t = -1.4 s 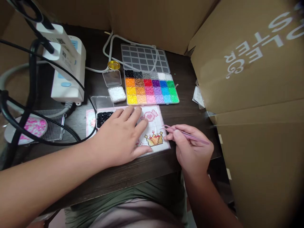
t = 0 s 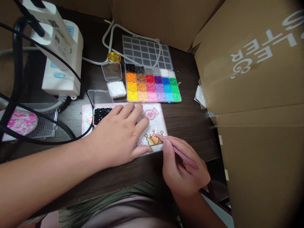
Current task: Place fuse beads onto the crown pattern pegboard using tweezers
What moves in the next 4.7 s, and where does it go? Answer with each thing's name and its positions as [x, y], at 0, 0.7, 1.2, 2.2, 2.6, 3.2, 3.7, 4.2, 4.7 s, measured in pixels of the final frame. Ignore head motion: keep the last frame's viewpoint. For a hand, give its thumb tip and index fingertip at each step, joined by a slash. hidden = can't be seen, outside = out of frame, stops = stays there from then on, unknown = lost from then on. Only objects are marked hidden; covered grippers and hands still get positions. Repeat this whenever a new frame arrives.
pink tweezers: [178, 151] [178, 153] [210, 82] [176, 73] [200, 113] [184, 142] [183, 139] [183, 139] [185, 137]
right hand: [167, 143]/[162, 139] [167, 143]/[164, 139] [194, 76]/[188, 80] [168, 67]/[165, 74] [188, 104]/[184, 106] [172, 136]/[168, 134] [171, 137]/[167, 137] [171, 136]/[167, 135] [174, 134]/[170, 134]

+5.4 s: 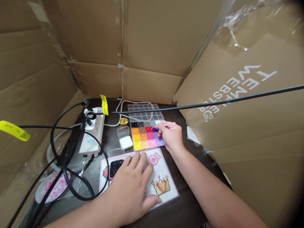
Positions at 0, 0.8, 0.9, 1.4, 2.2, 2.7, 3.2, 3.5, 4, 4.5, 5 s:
pink tweezers: [164, 126] [167, 125] [175, 126] [188, 186] [186, 194] [186, 195] [182, 138] [164, 126] [164, 126] [193, 173] [185, 174]
right hand: [157, 123]/[155, 126] [160, 121]/[160, 124] [166, 122]/[166, 125] [177, 180]/[173, 179] [176, 184]/[173, 180] [175, 184]/[172, 182] [171, 135]/[173, 136] [157, 125]/[157, 124] [159, 123]/[158, 124] [184, 166]/[183, 164] [176, 172]/[173, 173]

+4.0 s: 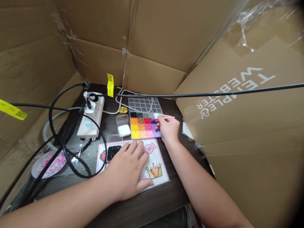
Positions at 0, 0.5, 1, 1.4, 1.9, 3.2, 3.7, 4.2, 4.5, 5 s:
pink tweezers: [163, 118] [186, 162] [178, 163] [178, 164] [178, 153] [174, 170] [173, 180] [170, 180] stops
right hand: [158, 116]/[157, 116] [178, 155]/[177, 153] [169, 161]/[167, 162] [168, 162]/[165, 163] [172, 149]/[172, 150] [164, 165]/[161, 166] [162, 174]/[160, 171] stops

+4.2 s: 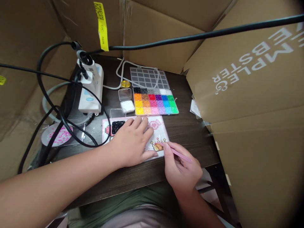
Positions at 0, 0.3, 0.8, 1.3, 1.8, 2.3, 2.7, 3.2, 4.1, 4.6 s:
pink tweezers: [175, 152] [175, 152] [175, 152] [177, 152] [180, 94] [170, 94] [169, 94] [169, 94] [174, 138] [173, 139]
right hand: [166, 145]/[163, 144] [166, 145]/[164, 145] [166, 145]/[164, 145] [167, 146]/[165, 145] [173, 89]/[171, 92] [165, 91]/[163, 93] [164, 90]/[161, 93] [164, 90]/[162, 93] [164, 138]/[163, 140] [164, 139]/[162, 140]

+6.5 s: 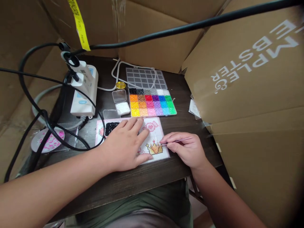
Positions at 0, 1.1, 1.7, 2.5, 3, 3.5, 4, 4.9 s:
pink tweezers: [176, 141] [171, 142] [184, 96] [166, 88] [157, 92] [179, 92] [173, 141] [172, 142]
right hand: [166, 143]/[165, 143] [160, 144]/[159, 145] [182, 94]/[179, 99] [158, 84]/[157, 89] [151, 88]/[151, 92] [168, 91]/[165, 96] [163, 145]/[163, 145] [161, 145]/[161, 146]

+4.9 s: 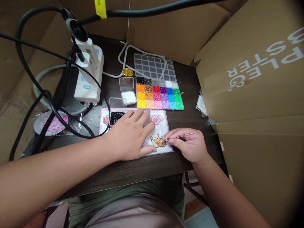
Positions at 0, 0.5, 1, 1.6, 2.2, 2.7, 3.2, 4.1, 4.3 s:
pink tweezers: [178, 136] [183, 111] [184, 100] [186, 87] [182, 138] [180, 139] [179, 140] [169, 92] [167, 83]
right hand: [167, 139]/[166, 140] [178, 110]/[176, 112] unknown

